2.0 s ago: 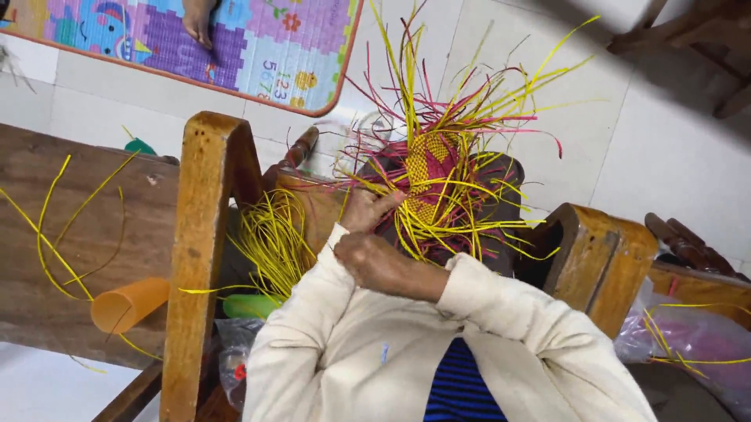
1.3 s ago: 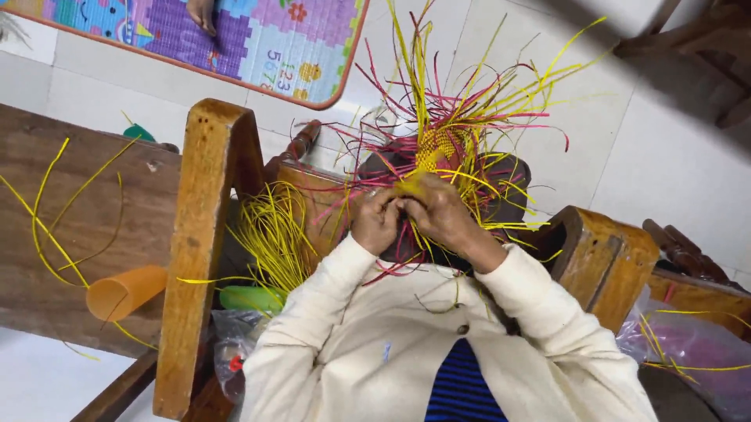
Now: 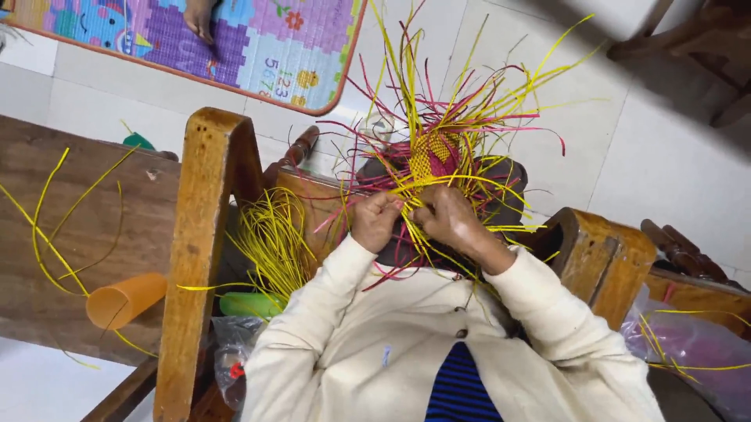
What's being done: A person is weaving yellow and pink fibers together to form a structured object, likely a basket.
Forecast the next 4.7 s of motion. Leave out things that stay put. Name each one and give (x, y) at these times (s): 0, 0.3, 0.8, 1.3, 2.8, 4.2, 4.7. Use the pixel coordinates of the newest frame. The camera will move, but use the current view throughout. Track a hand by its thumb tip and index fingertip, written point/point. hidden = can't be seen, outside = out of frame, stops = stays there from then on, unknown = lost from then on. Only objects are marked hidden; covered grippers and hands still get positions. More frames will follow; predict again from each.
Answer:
left hand: (401, 201)/(405, 204) (398, 203)/(404, 203) (400, 196)/(407, 193) (401, 200)/(407, 195) (407, 199)/(413, 193) (414, 198)/(412, 207) (415, 194)/(411, 187)
right hand: (419, 209)/(418, 218) (406, 204)/(400, 211) (407, 200)/(402, 188) (414, 206)/(405, 208) (416, 192)/(410, 190) (422, 175)/(419, 177) (426, 216)/(422, 217)

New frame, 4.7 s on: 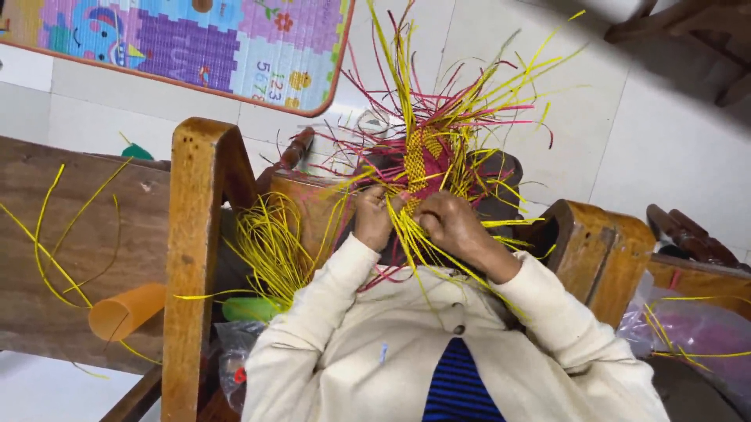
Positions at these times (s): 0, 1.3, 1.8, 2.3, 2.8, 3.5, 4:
left hand: (406, 193)/(403, 186) (401, 188)/(386, 180) (383, 194)/(386, 196) (387, 196)/(392, 196) (384, 200)/(392, 201) (389, 202)/(397, 198) (391, 194)/(396, 190)
right hand: (417, 215)/(413, 216) (343, 297)/(349, 294) (409, 197)/(408, 190) (397, 198)/(388, 192) (395, 187)/(392, 187) (405, 207)/(394, 207) (402, 189)/(392, 185)

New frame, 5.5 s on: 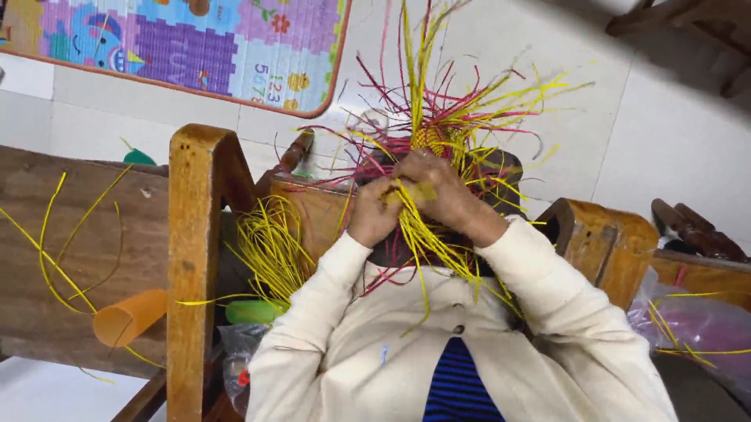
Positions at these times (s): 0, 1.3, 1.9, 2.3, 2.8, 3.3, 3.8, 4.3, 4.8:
left hand: (397, 194)/(404, 190) (400, 169)/(399, 180) (394, 179)/(387, 187) (396, 178)/(389, 187) (397, 175)/(391, 187) (394, 178)/(393, 187) (396, 180)/(394, 189) (393, 188)/(392, 190) (391, 186)/(387, 195)
right hand: (399, 178)/(395, 178) (403, 170)/(400, 176) (416, 193)/(421, 188) (411, 181)/(399, 169) (395, 173)/(392, 168) (388, 181)/(388, 178) (392, 183)/(388, 179) (395, 185)/(394, 184) (386, 175)/(386, 181)

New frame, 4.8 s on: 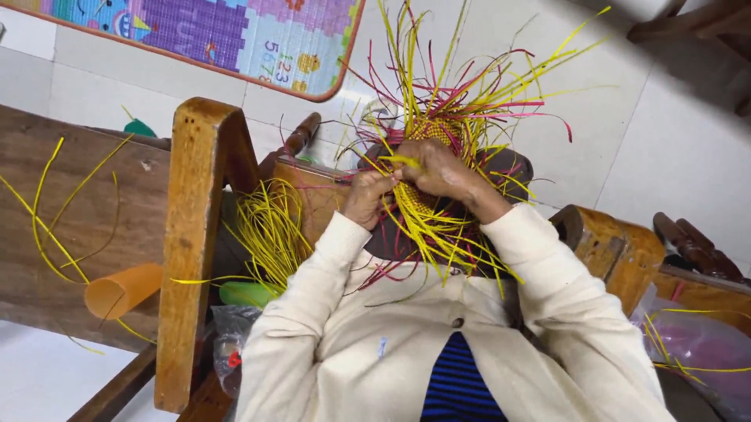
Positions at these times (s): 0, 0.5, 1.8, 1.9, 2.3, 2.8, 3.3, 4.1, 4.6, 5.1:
left hand: (398, 179)/(393, 188) (403, 180)/(404, 184) (403, 179)/(401, 185) (401, 177)/(398, 184) (406, 163)/(409, 172) (406, 176)/(409, 174) (413, 172)/(413, 174) (411, 169)/(411, 178) (423, 171)/(412, 177) (389, 182)/(396, 185)
right hand: (395, 167)/(394, 173) (397, 162)/(398, 165) (394, 156)/(392, 160) (399, 155)/(397, 162) (414, 179)/(406, 174) (404, 169)/(401, 168) (401, 158)/(404, 164) (416, 185)/(421, 190) (405, 208)/(394, 200) (395, 185)/(393, 185)

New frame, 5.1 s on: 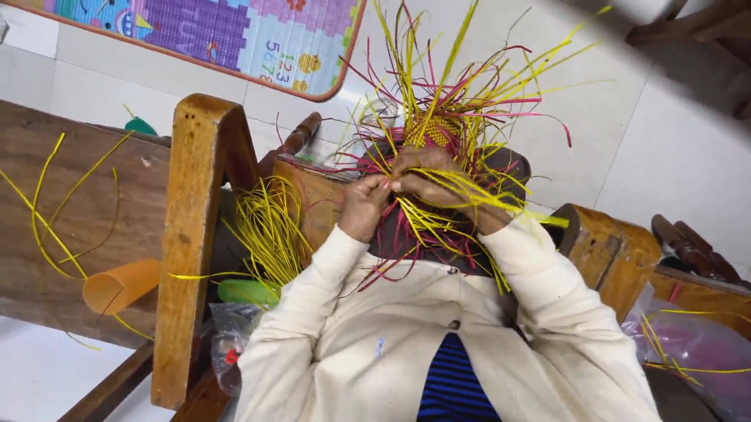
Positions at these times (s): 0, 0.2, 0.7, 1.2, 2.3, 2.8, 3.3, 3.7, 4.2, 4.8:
left hand: (387, 180)/(394, 182) (388, 182)/(391, 181) (389, 190)/(397, 185) (386, 187)/(393, 188) (395, 186)/(393, 179) (391, 186)/(393, 182) (399, 179)/(403, 181) (393, 181)/(396, 181) (389, 194)/(386, 183) (397, 174)/(408, 173)
right hand: (392, 181)/(390, 181) (397, 191)/(394, 193) (394, 179)/(389, 170) (401, 177)/(398, 174) (396, 185)/(387, 169) (412, 195)/(410, 200) (416, 202)/(412, 210) (419, 192)/(417, 203) (435, 256)/(442, 259) (445, 165)/(437, 161)

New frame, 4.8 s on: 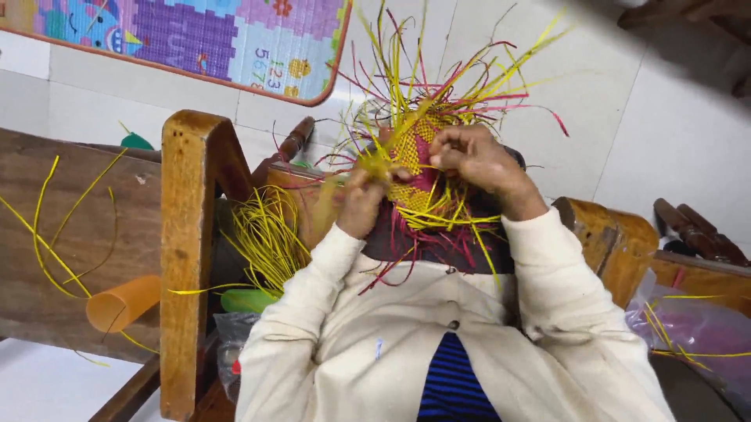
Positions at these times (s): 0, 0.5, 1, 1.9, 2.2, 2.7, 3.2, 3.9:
left hand: (387, 176)/(398, 174) (356, 159)/(364, 170) stops
right hand: (435, 163)/(427, 160) (425, 165)/(421, 164) (422, 168)/(422, 163) (421, 165)/(420, 161) (421, 164)/(417, 161) (419, 165)/(416, 162) (422, 159)/(418, 159) (421, 159)/(416, 161)

